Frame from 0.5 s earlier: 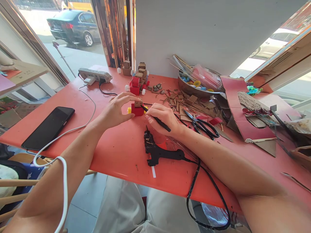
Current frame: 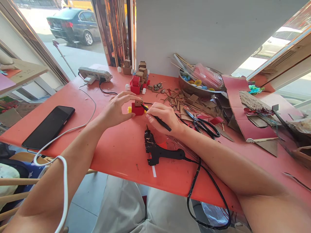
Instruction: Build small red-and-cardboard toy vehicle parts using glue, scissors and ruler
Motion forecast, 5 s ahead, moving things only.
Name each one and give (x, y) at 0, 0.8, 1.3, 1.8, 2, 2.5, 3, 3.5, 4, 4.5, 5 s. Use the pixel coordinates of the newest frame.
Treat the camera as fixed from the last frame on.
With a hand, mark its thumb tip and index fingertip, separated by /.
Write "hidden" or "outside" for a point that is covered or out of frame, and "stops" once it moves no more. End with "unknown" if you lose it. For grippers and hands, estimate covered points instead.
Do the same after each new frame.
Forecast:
black pen: (157, 118) (154, 119) (157, 119) (153, 119) (153, 119) (156, 118) (153, 119) (154, 119) (153, 119) (171, 110) (167, 103)
red cardboard toy vehicle with yellow wheels: (138, 108) (137, 108) (137, 108) (137, 108) (137, 109) (137, 108) (137, 108) (138, 108) (138, 108) (137, 107) (130, 102)
left hand: (133, 112)/(140, 101) (133, 112)/(140, 101) (133, 112)/(140, 101) (132, 112)/(140, 101) (132, 112)/(140, 101) (133, 112)/(140, 101) (133, 112)/(140, 101) (133, 112)/(140, 100) (132, 112)/(140, 100) (134, 113)/(136, 90) (130, 107)/(129, 100)
right hand: (147, 115)/(148, 123) (144, 116)/(144, 123) (146, 114)/(149, 123) (143, 116)/(145, 123) (143, 116)/(144, 122) (146, 115)/(147, 122) (143, 116)/(144, 122) (145, 115)/(145, 122) (143, 116)/(143, 123) (158, 98)/(159, 108) (156, 96)/(157, 104)

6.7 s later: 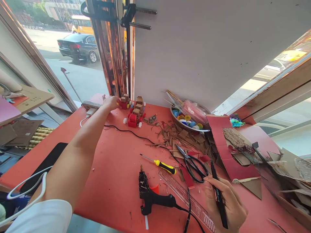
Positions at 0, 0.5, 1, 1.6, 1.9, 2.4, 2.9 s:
black pen: (219, 195) (216, 195) outside outside outside outside (202, 226)
left hand: (122, 107)/(118, 105) (123, 94)/(116, 96) (147, 232)/(131, 205) outside (190, 232)/outside (176, 219)/(174, 224) (120, 194)/(110, 201)
right hand: (205, 179)/(199, 180) (205, 181)/(198, 181) (205, 218)/(205, 205) outside/(177, 209) outside/(182, 202) outside/(181, 213) (182, 216)/(177, 215)

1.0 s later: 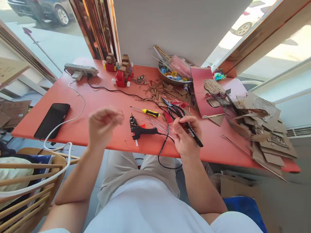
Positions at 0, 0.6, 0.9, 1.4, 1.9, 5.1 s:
black pen: (191, 132) (167, 124) (171, 125) (168, 129) (173, 133) (162, 132)
left hand: (128, 115)/(121, 119) (162, 130)/(166, 136) (160, 125)/(162, 133) (151, 119)/(152, 126) (112, 114)/(108, 129) (139, 168)/(140, 170)
right hand: (172, 121)/(176, 121) (170, 134)/(155, 121) (168, 130)/(160, 119) (162, 133)/(158, 125) (160, 129)/(158, 133) (161, 129)/(155, 131)

